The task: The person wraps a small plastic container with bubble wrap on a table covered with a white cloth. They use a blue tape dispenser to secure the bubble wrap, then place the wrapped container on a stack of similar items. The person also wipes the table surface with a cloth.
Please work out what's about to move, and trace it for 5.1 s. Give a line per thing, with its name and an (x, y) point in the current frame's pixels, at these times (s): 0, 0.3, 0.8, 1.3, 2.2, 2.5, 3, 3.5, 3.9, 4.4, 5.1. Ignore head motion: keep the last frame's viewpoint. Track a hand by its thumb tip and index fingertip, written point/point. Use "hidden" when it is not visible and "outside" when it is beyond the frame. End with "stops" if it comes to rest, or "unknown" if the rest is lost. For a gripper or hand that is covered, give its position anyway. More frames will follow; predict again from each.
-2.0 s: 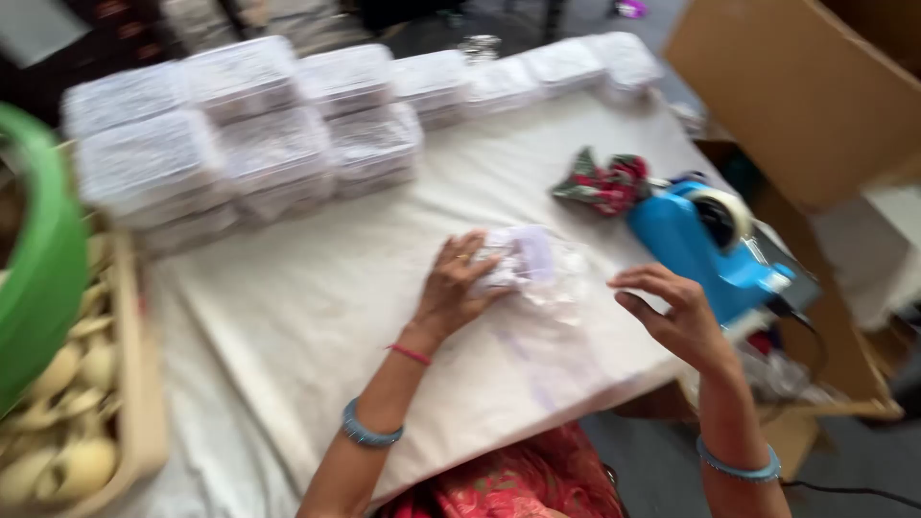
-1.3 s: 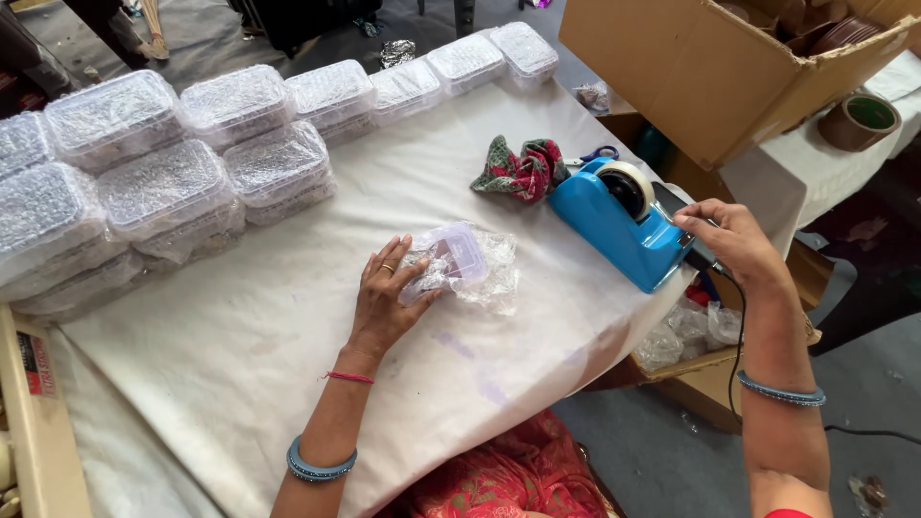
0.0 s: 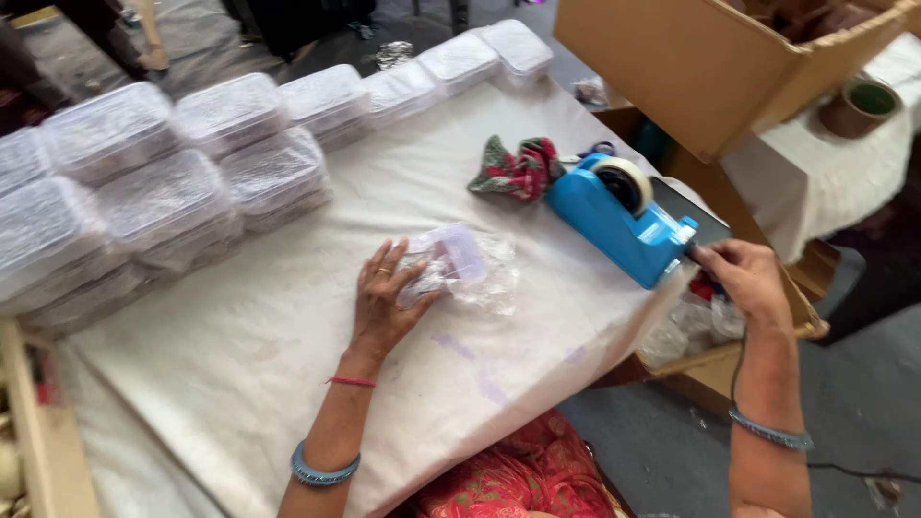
strip of clear tape: (684, 250) (688, 264) (427, 228) (441, 226) (446, 230) (448, 231) hidden hidden hidden hidden hidden
right hand: (701, 251)/(704, 255) (699, 266)/(707, 263) (442, 210)/(432, 217) (441, 203)/(445, 216) (444, 221)/(452, 223) (447, 224)/(454, 226) (426, 204)/(437, 203) (438, 231)/(430, 215) (420, 201)/(423, 202) (419, 202)/(422, 212) (440, 226)/(438, 229)

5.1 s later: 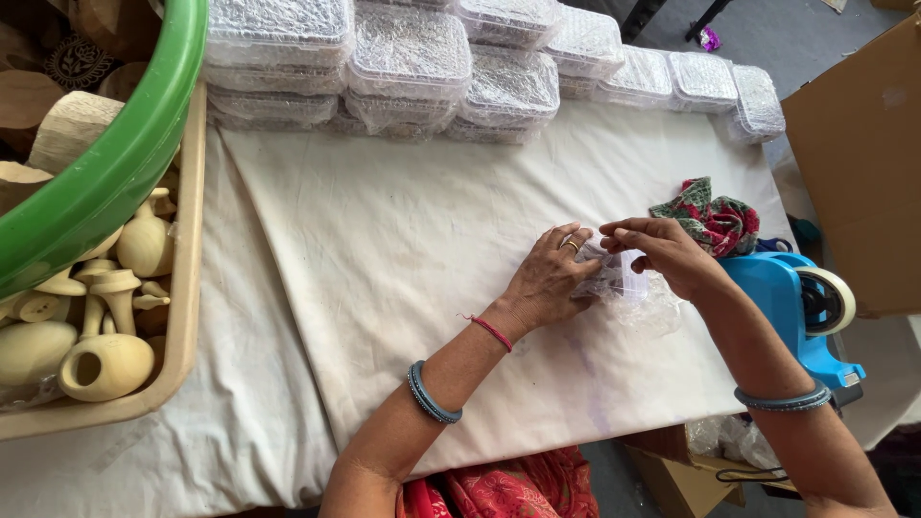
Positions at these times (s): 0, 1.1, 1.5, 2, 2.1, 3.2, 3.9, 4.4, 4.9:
bubble wrap sheet: (627, 285) (627, 291) (624, 294) (619, 294) (618, 292) (607, 286) (603, 274) stops
left hand: (595, 302)/(595, 264) (595, 304)/(597, 262) (595, 306)/(595, 266) (594, 307)/(594, 269) (593, 308)/(593, 270) (592, 306)/(590, 243) (589, 298)/(595, 237) (576, 247)/(583, 208) (584, 255)/(590, 249)
right hand: (620, 232)/(604, 231) (614, 238)/(608, 226) (614, 244)/(610, 235) (630, 269)/(624, 244) (617, 271)/(615, 242) (634, 271)/(616, 247) (627, 298)/(600, 271) (613, 289)/(606, 267) (607, 294)/(599, 270)

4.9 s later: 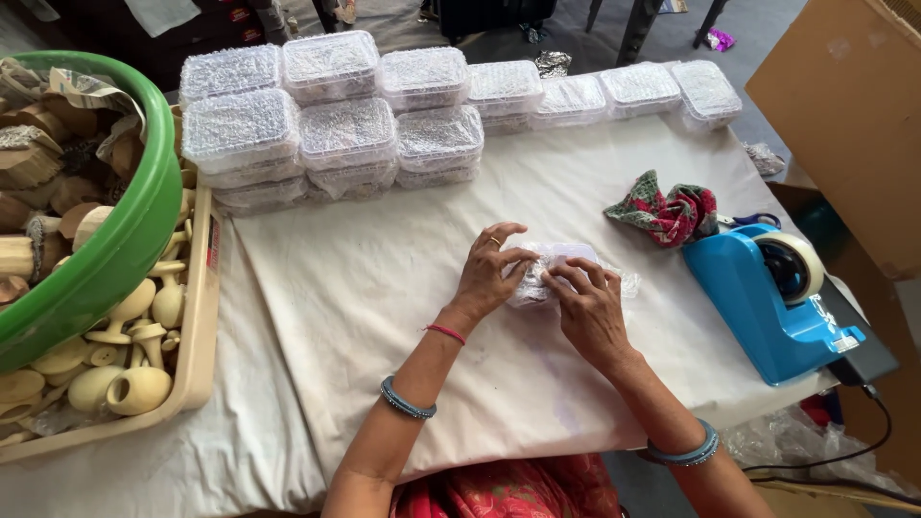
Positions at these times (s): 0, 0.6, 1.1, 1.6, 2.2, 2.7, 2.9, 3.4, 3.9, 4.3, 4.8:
bubble wrap sheet: (557, 276) (574, 292) (577, 289) (576, 290) (573, 290) (567, 294) (562, 293) (559, 293) (566, 280) (573, 287) (571, 288)
strip of clear tape: hidden hidden (825, 308) (841, 340) (799, 368) (538, 261) (535, 262) (534, 268) hidden hidden hidden
left hand: (530, 263)/(534, 257) (527, 264)/(533, 256) (530, 261)/(536, 254) (528, 260)/(534, 255) (526, 262)/(529, 253) (536, 260)/(537, 252) (534, 258)/(536, 250) (533, 259)/(537, 252) (533, 259)/(539, 249) (529, 258)/(538, 229) (520, 261)/(541, 246)
right hand: (560, 296)/(545, 274) (858, 317)/(864, 303) (833, 316)/(834, 315) (860, 347)/(858, 348) (819, 355)/(814, 353) (541, 257)/(544, 256) (536, 258)/(544, 260) (531, 263)/(558, 248) (557, 274)/(601, 222) (613, 251)/(633, 220) (580, 266)/(579, 252)

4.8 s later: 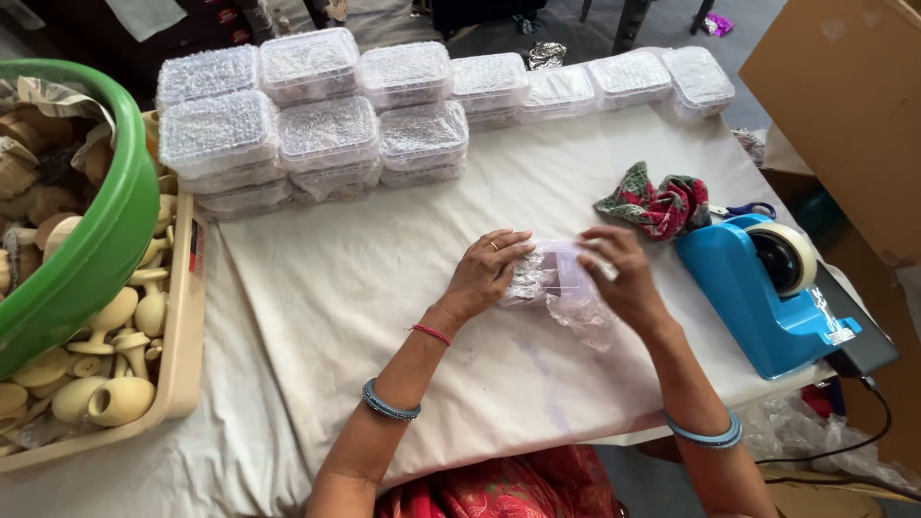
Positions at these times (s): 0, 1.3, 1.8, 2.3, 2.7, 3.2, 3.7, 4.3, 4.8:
left hand: (512, 263)/(533, 247) (539, 284)/(538, 249) (540, 287)/(550, 268) (540, 286)/(549, 270) (538, 290)/(550, 272) (537, 294)/(549, 274) (540, 293)/(552, 270) (540, 290)/(547, 229) (537, 290)/(552, 263)
right hand: (573, 267)/(571, 252) (551, 265)/(547, 253) (602, 233)/(601, 225) (562, 241)/(563, 240) (572, 244)/(568, 250) (561, 253)/(566, 244) (563, 257)/(559, 249) (568, 260)/(561, 249) (560, 257)/(549, 229)

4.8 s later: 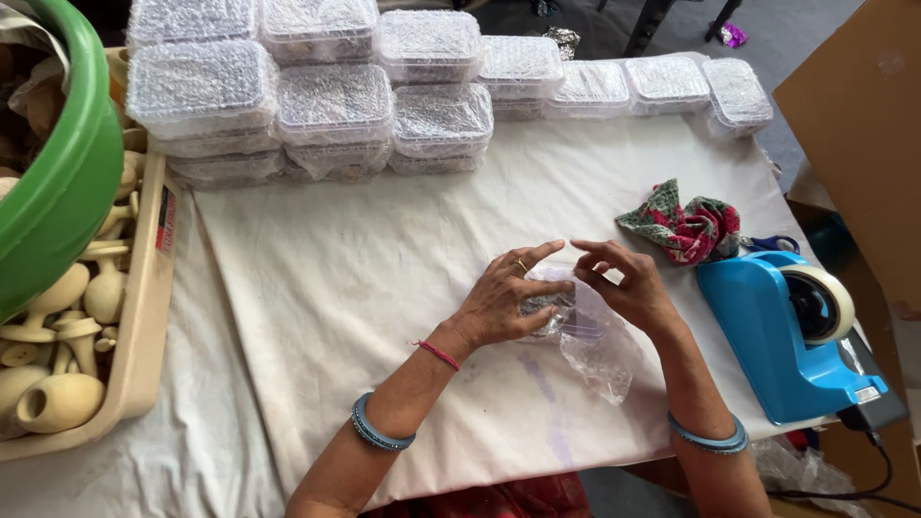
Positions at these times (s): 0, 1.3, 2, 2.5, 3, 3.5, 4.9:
bubble wrap sheet: (583, 321) (582, 328) (572, 306) stops
left hand: (550, 311)/(571, 284) (561, 305)/(559, 284) (550, 302)/(560, 282) (548, 302)/(561, 284) (568, 331)/(561, 287) (564, 310)/(559, 288) (561, 305)/(561, 287)
right hand: (578, 276)/(571, 246) (599, 411)/(628, 330) (609, 317)/(618, 282) (585, 329)/(594, 306) (565, 309)/(578, 295) (638, 292)/(639, 289) (571, 327)/(574, 302)

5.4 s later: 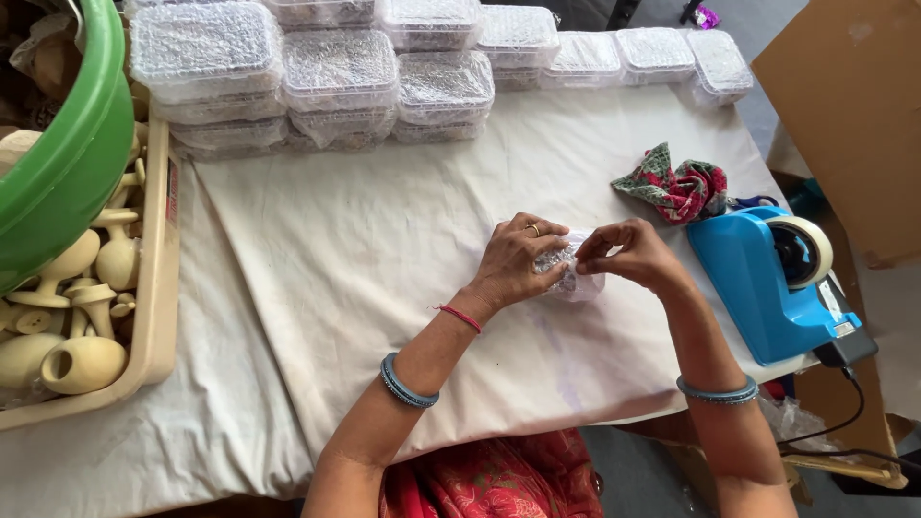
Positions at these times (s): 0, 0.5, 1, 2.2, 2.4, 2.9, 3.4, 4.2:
right hand: (579, 270)/(579, 259) (570, 267)/(594, 243) (595, 289)/(597, 264) (615, 234)/(638, 211) (673, 303)/(677, 295) (633, 290)/(634, 280) (600, 262)/(601, 261) (582, 246)/(598, 233)

